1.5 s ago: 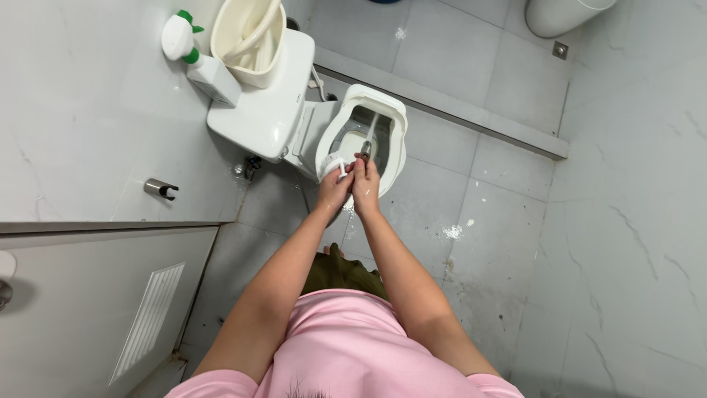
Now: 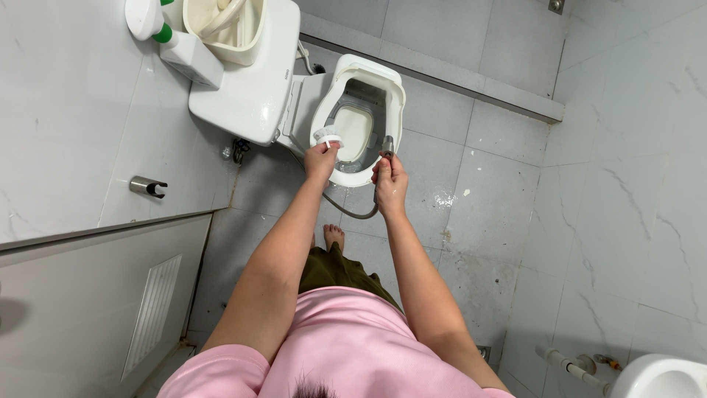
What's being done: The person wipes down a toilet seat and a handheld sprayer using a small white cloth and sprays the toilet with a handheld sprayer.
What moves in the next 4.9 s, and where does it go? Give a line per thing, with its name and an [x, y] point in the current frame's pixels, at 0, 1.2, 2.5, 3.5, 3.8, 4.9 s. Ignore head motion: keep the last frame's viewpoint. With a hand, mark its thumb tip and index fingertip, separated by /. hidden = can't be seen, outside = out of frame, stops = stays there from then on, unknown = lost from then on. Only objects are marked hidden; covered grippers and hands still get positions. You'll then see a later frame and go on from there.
metal handheld sprayer with hose: [388, 155] [334, 170] [359, 187] [348, 162] [344, 160] [360, 147]
small white scrub brush: [327, 137] [284, 147] [304, 157] stops
left hand: [336, 148]/[338, 144] [295, 153]/[297, 156] [311, 164]/[312, 166] [307, 164]/[308, 166] stops
right hand: [382, 158]/[376, 153] [336, 176]/[328, 178] [356, 190]/[354, 191] [347, 167]/[344, 163] [342, 166]/[339, 165] [354, 152]/[350, 151]

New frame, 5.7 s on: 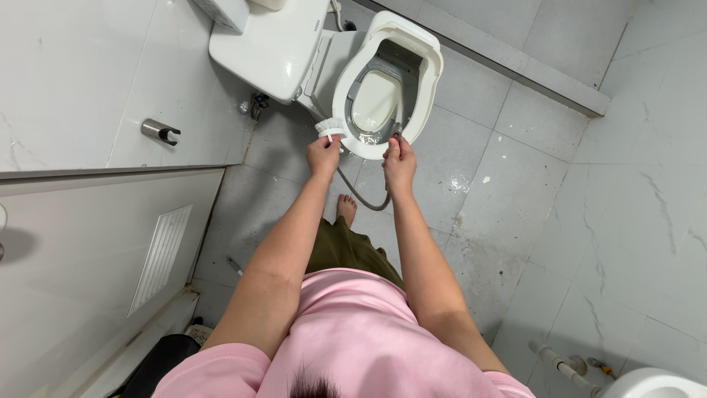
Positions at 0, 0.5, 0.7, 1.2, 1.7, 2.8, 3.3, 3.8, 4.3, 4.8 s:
metal handheld sprayer with hose: [395, 135] [388, 133] [381, 134] [385, 138] [401, 139] [386, 143] [361, 151] [349, 140] [349, 100] [327, 82]
small white scrub brush: [330, 129] [330, 128] [330, 129] [330, 128] [332, 130] [333, 133] [346, 113] [335, 90] [300, 76] [277, 35]
left hand: [338, 140]/[339, 139] [338, 141]/[338, 138] [338, 139]/[338, 138] [338, 141]/[338, 138] [339, 141]/[339, 140] [341, 143]/[341, 143] [353, 118]/[353, 122] [345, 96]/[335, 97] [311, 93]/[311, 80] [295, 57]/[292, 46]
right hand: [391, 138]/[385, 141] [384, 138]/[377, 138] [378, 139]/[371, 140] [383, 140]/[375, 148] [398, 143]/[395, 142] [384, 144]/[376, 152] [364, 153]/[355, 159] [356, 144]/[346, 149] [343, 104]/[341, 100] [319, 84]/[319, 81]

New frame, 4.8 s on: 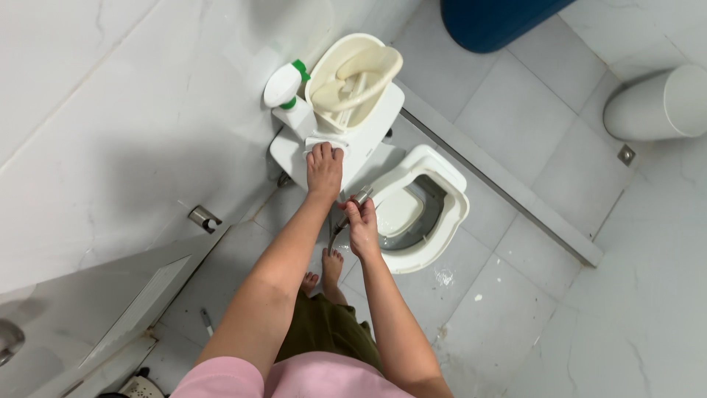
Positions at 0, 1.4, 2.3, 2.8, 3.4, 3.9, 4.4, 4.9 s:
white plastic child's potty with grey band: [413, 208] [413, 208] [413, 208] [413, 208] [409, 205] [437, 194] [442, 208] [449, 227]
metal handheld sprayer with hose: [358, 202] [386, 244] [433, 292] [466, 269] [482, 249] [484, 253] [479, 264] [480, 261]
small white scrub brush: [326, 144] [313, 137] stops
left hand: [335, 165]/[336, 155] [389, 209]/[392, 212] [422, 234]/[424, 233] [454, 206]/[433, 198] [430, 199]/[424, 190] [419, 212]/[415, 199] [418, 220]/[417, 208] [424, 241]/[427, 227]
right hand: [349, 203]/[350, 197] [381, 250]/[374, 248] [429, 294]/[419, 287] [467, 274]/[453, 269] [482, 254]/[468, 252] [483, 255]/[469, 254] [466, 250]/[474, 251] [471, 247]/[485, 253]

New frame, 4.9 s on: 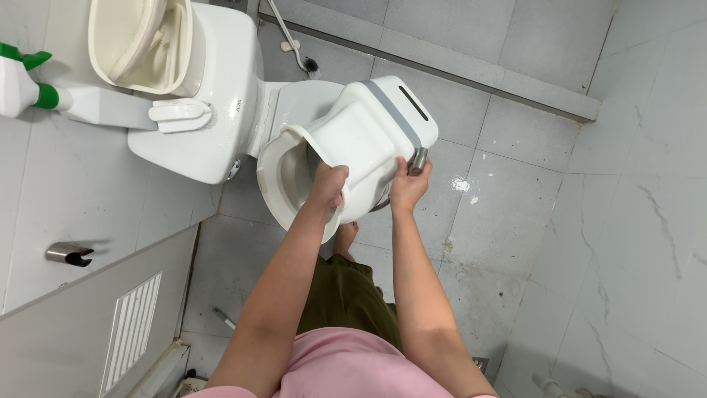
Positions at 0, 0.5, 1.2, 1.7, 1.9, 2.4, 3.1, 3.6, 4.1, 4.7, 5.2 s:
white plastic child's potty with grey band: [347, 150] [352, 146] [361, 122] [363, 123] [364, 130] [357, 136] [327, 126] [346, 134] [337, 137] [336, 139] [344, 139]
metal handheld sprayer with hose: [415, 166] [413, 168] [353, 202] [348, 195] [346, 192] [352, 188] [353, 196] [389, 200] [384, 184] [338, 189] [341, 190]
left hand: [347, 172]/[350, 155] [345, 170]/[348, 157] [347, 146]/[347, 134] [337, 140]/[338, 133] [338, 145]/[338, 136] [340, 146]/[337, 158] [358, 164]/[349, 161] [335, 140]/[338, 158] [308, 150]/[311, 163] [302, 147]/[311, 165] [317, 140]/[326, 146]
right hand: [399, 157]/[419, 155] [398, 158]/[418, 159] [345, 211]/[341, 203] [344, 198]/[338, 190] [341, 198]/[335, 191] [346, 194]/[342, 190] [349, 207]/[344, 205] [382, 204]/[376, 202] [379, 189]/[373, 184] [334, 196]/[331, 193] [337, 197]/[332, 194]

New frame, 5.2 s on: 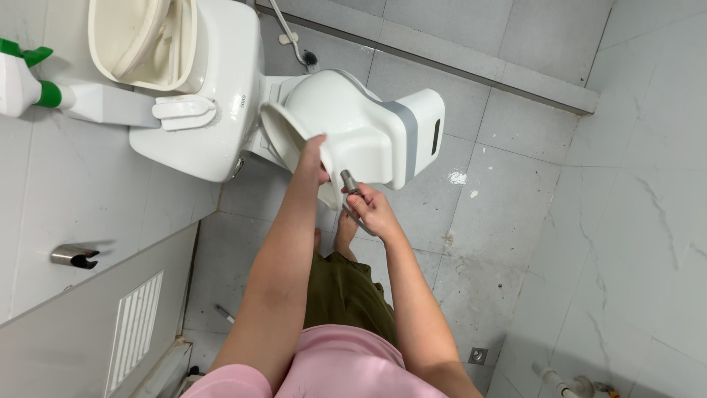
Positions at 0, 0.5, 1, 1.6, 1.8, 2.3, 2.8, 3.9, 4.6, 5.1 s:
white plastic child's potty with grey band: [351, 135] [347, 132] [337, 120] [338, 114] [347, 105] [357, 102] [357, 127] [343, 109] [351, 123] [344, 117]
metal handheld sprayer with hose: [351, 187] [367, 185] [368, 190] [368, 183] [371, 184] [375, 185] [358, 194] [360, 197] [340, 205] [333, 198]
left hand: [324, 136]/[332, 141] [348, 143]/[347, 134] [342, 134]/[346, 129] [344, 108]/[341, 101] [355, 118]/[351, 99] [355, 98]/[354, 99] [336, 102]/[327, 107] [337, 143]/[330, 138] [319, 133]/[331, 135] [316, 129]/[310, 137]
right hand: [347, 194]/[342, 191] [361, 192]/[356, 191] [365, 199]/[359, 197] [364, 193]/[356, 188] [365, 195]/[358, 188] [370, 195]/[364, 186] [355, 203]/[349, 196] [354, 204]/[350, 197] [334, 214]/[332, 211] [326, 208]/[323, 205]

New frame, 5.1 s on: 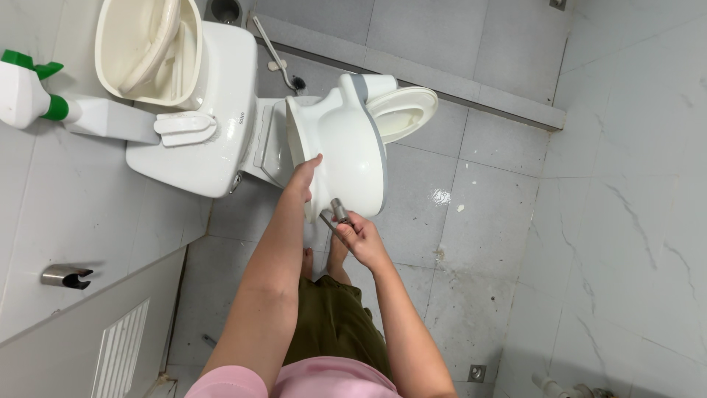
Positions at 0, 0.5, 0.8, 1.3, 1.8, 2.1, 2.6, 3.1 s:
metal handheld sprayer with hose: [341, 216] [345, 205] [342, 205] [355, 210] [372, 217] [391, 220] [402, 235] [420, 232]
left hand: [322, 153]/[314, 162] [324, 159]/[320, 158] [327, 176]/[321, 165] [300, 186]/[286, 174] [354, 190]/[365, 200] [379, 229]/[377, 239] [389, 255]/[375, 271] [416, 257]/[398, 270]
right hand: [336, 225]/[332, 223] [339, 215]/[335, 213] [337, 213]/[332, 212] [350, 218]/[346, 216] [364, 224]/[359, 216] [396, 219]/[387, 209] [407, 195]/[400, 202] [408, 201]/[422, 200]

